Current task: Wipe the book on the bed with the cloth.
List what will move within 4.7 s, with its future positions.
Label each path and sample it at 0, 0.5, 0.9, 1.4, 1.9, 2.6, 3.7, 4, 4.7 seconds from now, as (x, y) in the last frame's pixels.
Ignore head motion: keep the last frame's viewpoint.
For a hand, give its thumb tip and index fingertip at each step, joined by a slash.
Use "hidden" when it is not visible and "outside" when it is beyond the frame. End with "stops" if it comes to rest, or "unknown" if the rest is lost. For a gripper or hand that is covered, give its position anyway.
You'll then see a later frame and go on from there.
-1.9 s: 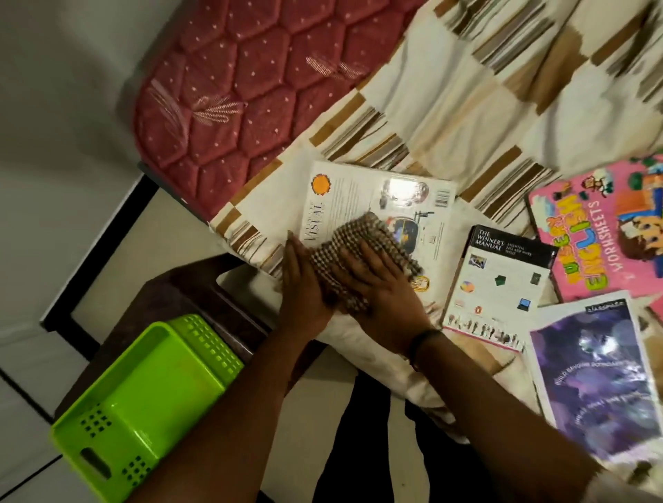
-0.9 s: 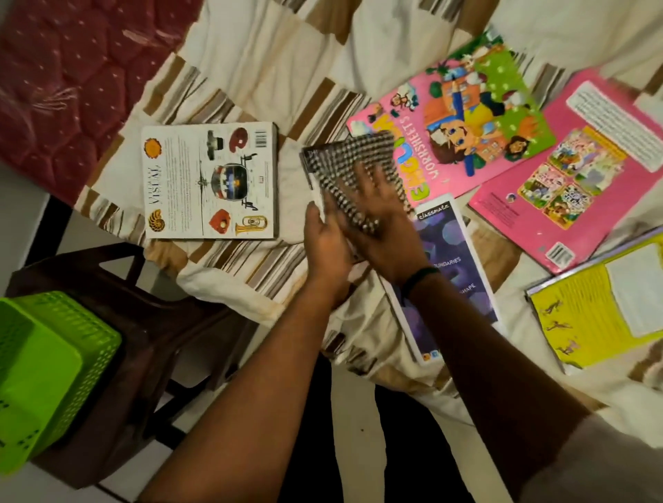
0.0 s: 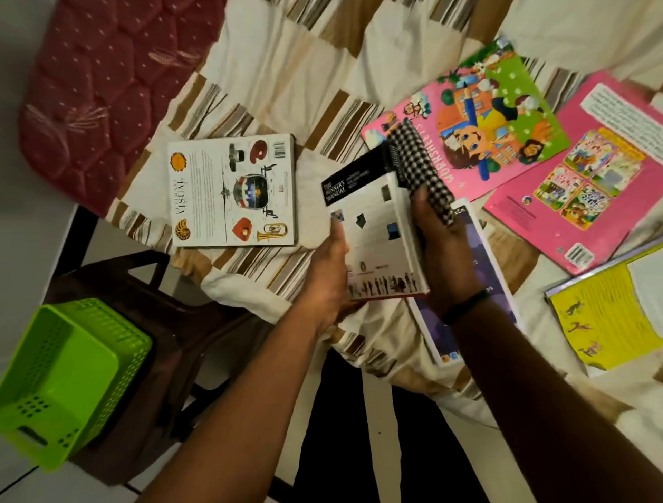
black and white checkered cloth: (418, 169) (290, 190) (274, 194) (318, 251) (439, 297) (611, 64) (613, 169) (374, 213) (484, 125)
The Winner's Manual book: (373, 223) (314, 251) (285, 249) (288, 88) stops
pink English worksheets book: (466, 124) (466, 124) (466, 124) (466, 124) (466, 124) (452, 108) (519, 85) (383, 167) (362, 154)
left hand: (338, 213)/(366, 228) (250, 220)/(306, 214) (220, 212)/(279, 206) (197, 62)/(205, 97) (407, 163)/(388, 181) (431, 92)/(411, 71) (417, 136)/(433, 130) (352, 230)/(354, 229) (317, 197)/(327, 190)
right hand: (411, 199)/(394, 197) (283, 226)/(282, 194) (273, 229)/(278, 201) (321, 255)/(316, 246) (450, 303)/(461, 286) (572, 124)/(603, 58) (652, 139)/(629, 134) (374, 244)/(366, 202) (453, 160)/(469, 136)

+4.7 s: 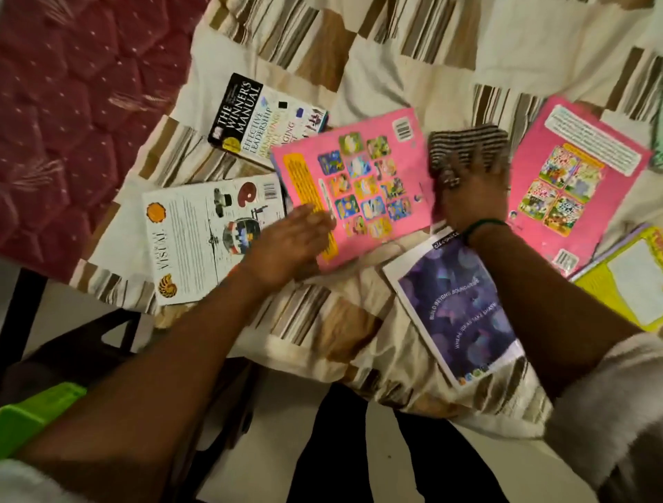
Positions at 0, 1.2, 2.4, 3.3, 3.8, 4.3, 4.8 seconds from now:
black and white checkered cloth: (468, 150) (633, 287) (591, 457) (616, 417) outside outside outside
pink English worksheets book: (354, 187) (377, 159) stops
purple Classmate notebook: (458, 306) (609, 296) (515, 490) (364, 277) stops
yellow comic book: (627, 280) (627, 280) (627, 280) (627, 280) (629, 289) outside outside
left hand: (317, 235)/(325, 227) (571, 294)/(566, 267) outside (445, 362)/(410, 352) (610, 296)/(567, 291) outside (658, 359)/outside
right hand: (445, 185)/(453, 160) (590, 329)/(600, 279) (574, 480)/(557, 442) (645, 412)/(621, 407) outside outside outside

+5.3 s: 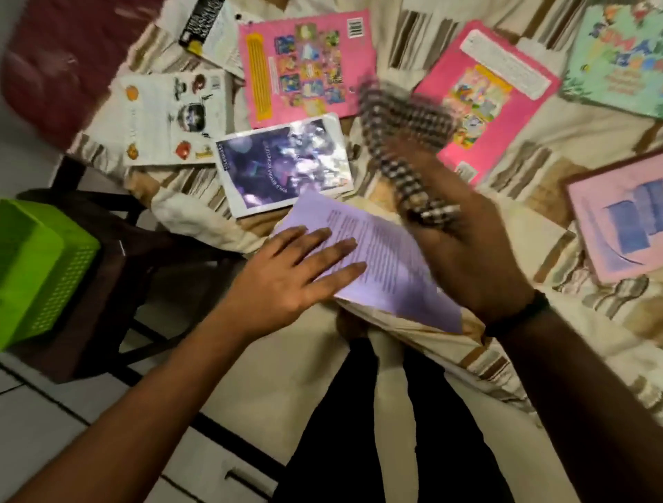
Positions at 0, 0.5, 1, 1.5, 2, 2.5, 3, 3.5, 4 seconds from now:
black and white checkered cloth: (406, 145) (290, 297) (550, 212) (544, 245) (638, 192) (651, 93) outside (247, 271) (353, 252)
yellow comic book: (368, 259) (313, 338) (418, 269) (414, 214) stops
pink Copy Colour elephant book: (482, 102) (482, 102) (482, 102) (482, 102) (487, 81) (537, 155) (477, 204) (215, 343) (214, 296)
left hand: (323, 265)/(356, 254) (251, 306)/(271, 298) (362, 262)/(372, 253) (435, 170)/(425, 173) (490, 113)/(476, 114) (518, 162)/(512, 143) (380, 203)/(418, 184) (173, 359)/(203, 334) (139, 332)/(178, 300)
right hand: (398, 209)/(387, 159) (292, 307)/(278, 295) (569, 210)/(555, 201) (555, 242)/(541, 234) (652, 195)/(651, 183) (581, 156)/(581, 99) (632, 102)/(635, 76) (248, 308)/(227, 287) (356, 261)/(354, 252)

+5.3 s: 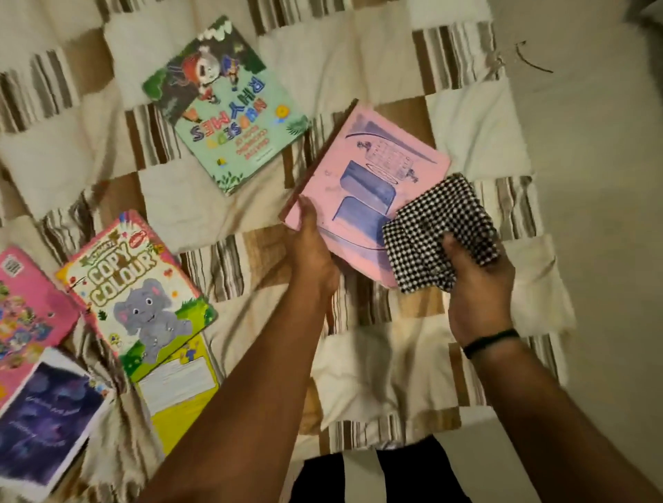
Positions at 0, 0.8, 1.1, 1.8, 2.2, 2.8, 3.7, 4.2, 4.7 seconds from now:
black and white checkered cloth: (439, 233) (662, 263) (610, 192) outside (656, 220) (344, 238) (316, 212) outside outside
light pink practical record book: (368, 192) (541, 206) (537, 185) (543, 159) (467, 169) (359, 226) stops
green Nursery Rhymes book: (227, 104) (227, 104) (227, 104) (227, 104) (227, 104) (227, 104) (291, 177) (499, 151) (549, 106)
left hand: (319, 190)/(323, 200) (520, 133)/(521, 153) (555, 122)/(540, 132) (565, 194)/(565, 198) (461, 203)/(463, 209) (246, 196)/(221, 193) (276, 214)/(282, 192) (457, 204)/(467, 175) (501, 171)/(525, 131)
right hand: (449, 240)/(463, 212) outside (580, 233)/(573, 204) outside outside/(662, 199) (358, 245)/(348, 213) (328, 281)/(302, 214) (658, 218)/outside outside

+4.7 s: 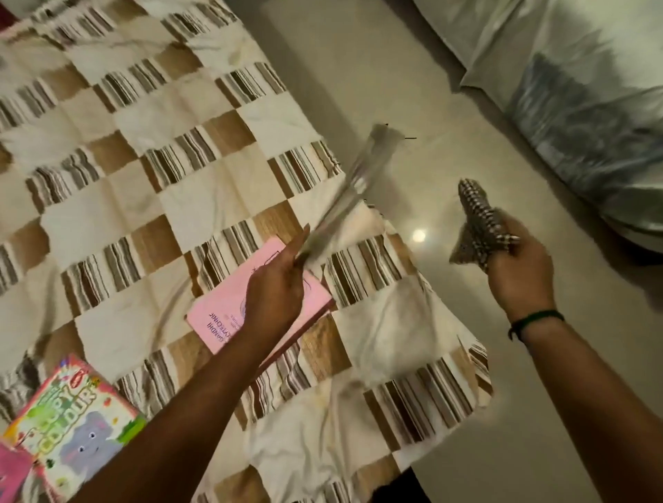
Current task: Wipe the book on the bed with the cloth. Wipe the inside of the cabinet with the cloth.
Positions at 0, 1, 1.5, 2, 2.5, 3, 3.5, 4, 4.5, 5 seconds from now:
black and white checkered cloth: (480, 225) (382, 290) (291, 278) (146, 450) outside hidden hidden hidden hidden hidden
green Nursery Rhymes book: (350, 195) (272, 234) (143, 255) (167, 291) (167, 291) hidden hidden hidden hidden hidden
left hand: (300, 259)/(305, 230) (246, 241)/(244, 218) (148, 292)/(145, 285) (103, 453)/(127, 434) outside unknown
right hand: (491, 234)/(490, 208) (389, 282)/(384, 275) (291, 288)/(289, 270) (136, 456)/(133, 414) outside unknown

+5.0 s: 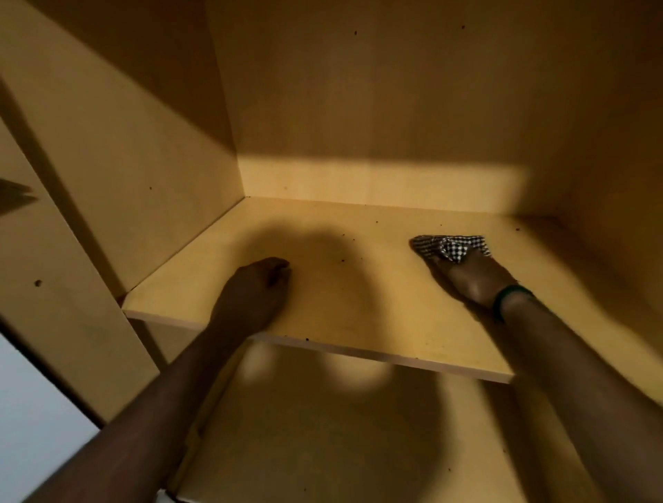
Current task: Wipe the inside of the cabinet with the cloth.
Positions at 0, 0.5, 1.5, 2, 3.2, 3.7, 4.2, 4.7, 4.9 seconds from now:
black and white checkered cloth: (451, 247) (409, 227) (334, 267) (312, 214) (296, 242) (381, 336) (389, 331) (448, 204) (412, 215)
left hand: (286, 269)/(288, 258) (282, 268)/(288, 256) (275, 254)/(284, 246) (300, 197)/(297, 181) (300, 219)/(295, 213) (383, 365)/(352, 359) (384, 270)/(401, 278) (408, 222)/(409, 209) (391, 229)/(392, 217)
right hand: (426, 248)/(413, 245) (424, 207)/(414, 205) (349, 258)/(340, 259) (347, 234)/(363, 236) (433, 240)/(396, 274) (451, 233)/(410, 268) (466, 318)/(409, 303) (432, 236)/(430, 202) (408, 228)/(409, 210)

